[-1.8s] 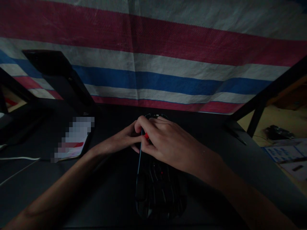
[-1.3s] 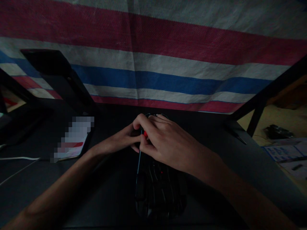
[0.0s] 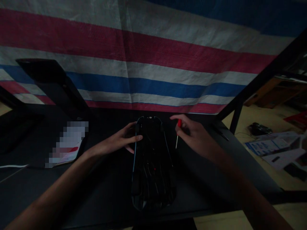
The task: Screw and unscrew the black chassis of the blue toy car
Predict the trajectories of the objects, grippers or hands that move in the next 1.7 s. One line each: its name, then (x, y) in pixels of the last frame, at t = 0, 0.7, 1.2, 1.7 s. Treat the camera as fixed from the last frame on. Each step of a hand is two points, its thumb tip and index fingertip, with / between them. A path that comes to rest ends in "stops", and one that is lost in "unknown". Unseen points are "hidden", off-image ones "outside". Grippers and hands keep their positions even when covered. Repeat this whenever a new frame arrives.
red-handled screwdriver: (178, 130) (181, 150) (181, 142) hidden
left hand: (142, 137)/(143, 122) (137, 132)/(142, 124) (137, 136)/(140, 122) (139, 137)/(141, 119)
right hand: (175, 128)/(168, 121) (176, 134)/(173, 131) (134, 127)/(142, 113) (136, 126)/(143, 112)

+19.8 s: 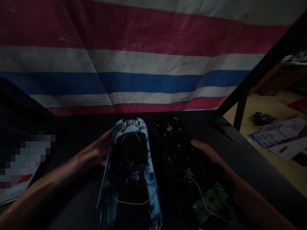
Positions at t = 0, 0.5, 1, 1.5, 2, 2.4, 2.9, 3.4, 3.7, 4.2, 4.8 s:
black toy car chassis: (187, 169) (189, 171) (200, 195) (213, 196) (162, 196) (121, 196) (126, 180) (132, 196) (130, 177) stops
blue toy car body: hidden (130, 179) (124, 194) (123, 201) (117, 207) (85, 216) (93, 219) (93, 211) (95, 202) (103, 180) (103, 180)
right hand: (187, 143)/(181, 142) (204, 178)/(195, 155) (223, 171)/(181, 168) (222, 152)/(181, 161) unknown

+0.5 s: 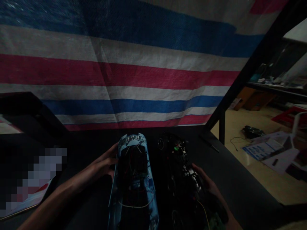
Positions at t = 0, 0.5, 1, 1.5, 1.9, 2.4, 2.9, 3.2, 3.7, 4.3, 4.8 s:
black toy car chassis: (182, 180) (187, 195) (195, 193) (159, 194) (128, 195) (130, 185) (135, 198) (134, 183) stops
blue toy car body: (134, 184) (131, 193) (130, 198) (127, 200) (106, 206) (110, 211) (109, 204) (110, 198) (116, 182) stops
right hand: (193, 184)/(186, 165) (200, 172)/(173, 174) (200, 159)/(173, 167) unknown

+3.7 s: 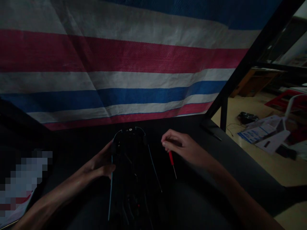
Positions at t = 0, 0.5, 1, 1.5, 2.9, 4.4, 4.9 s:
right hand: (162, 145)/(162, 146) (165, 167)/(165, 166) (180, 142)/(179, 144) (165, 172)/(166, 170) (159, 170)/(157, 170) (150, 173)/(149, 174) (148, 173)/(150, 168)

